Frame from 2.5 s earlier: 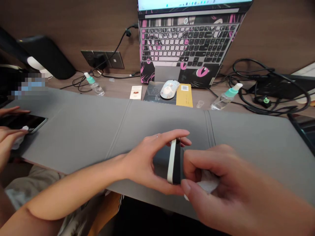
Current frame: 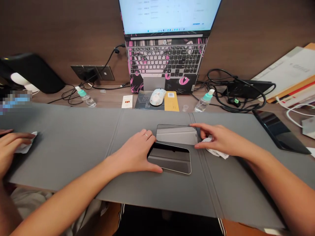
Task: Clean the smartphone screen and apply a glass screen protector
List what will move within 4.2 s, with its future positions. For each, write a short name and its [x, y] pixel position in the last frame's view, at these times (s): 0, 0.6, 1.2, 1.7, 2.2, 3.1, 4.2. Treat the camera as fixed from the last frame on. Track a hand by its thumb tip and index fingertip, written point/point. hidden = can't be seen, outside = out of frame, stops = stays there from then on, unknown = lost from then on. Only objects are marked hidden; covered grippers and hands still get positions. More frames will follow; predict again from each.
crumpled white tissue: [215, 149] [213, 149] [209, 153] [215, 137] stops
clear spray bottle with teal collar: [204, 102] [204, 102] [204, 102] [204, 102] [204, 102] [208, 101] [205, 128]
right hand: [194, 145]/[189, 127] [192, 133]/[190, 128] [191, 138]/[190, 142] [193, 133]/[190, 130] [205, 117]/[202, 113] [208, 105]/[214, 86] [219, 124]/[204, 96]

